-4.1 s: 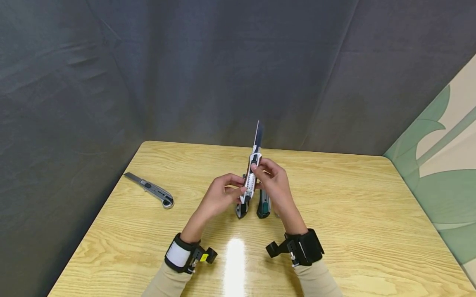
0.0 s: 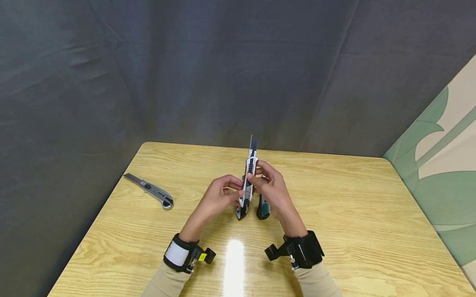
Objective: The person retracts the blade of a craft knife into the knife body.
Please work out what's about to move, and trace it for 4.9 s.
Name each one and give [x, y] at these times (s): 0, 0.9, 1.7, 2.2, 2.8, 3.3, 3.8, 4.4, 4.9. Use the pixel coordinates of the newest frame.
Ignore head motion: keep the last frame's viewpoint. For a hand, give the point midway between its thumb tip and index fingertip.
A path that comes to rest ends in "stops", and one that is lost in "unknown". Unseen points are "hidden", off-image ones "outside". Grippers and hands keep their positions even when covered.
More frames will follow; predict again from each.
right hand: [254, 169] [253, 168] [252, 168] [251, 169] [250, 171] [249, 170] [246, 173] stops

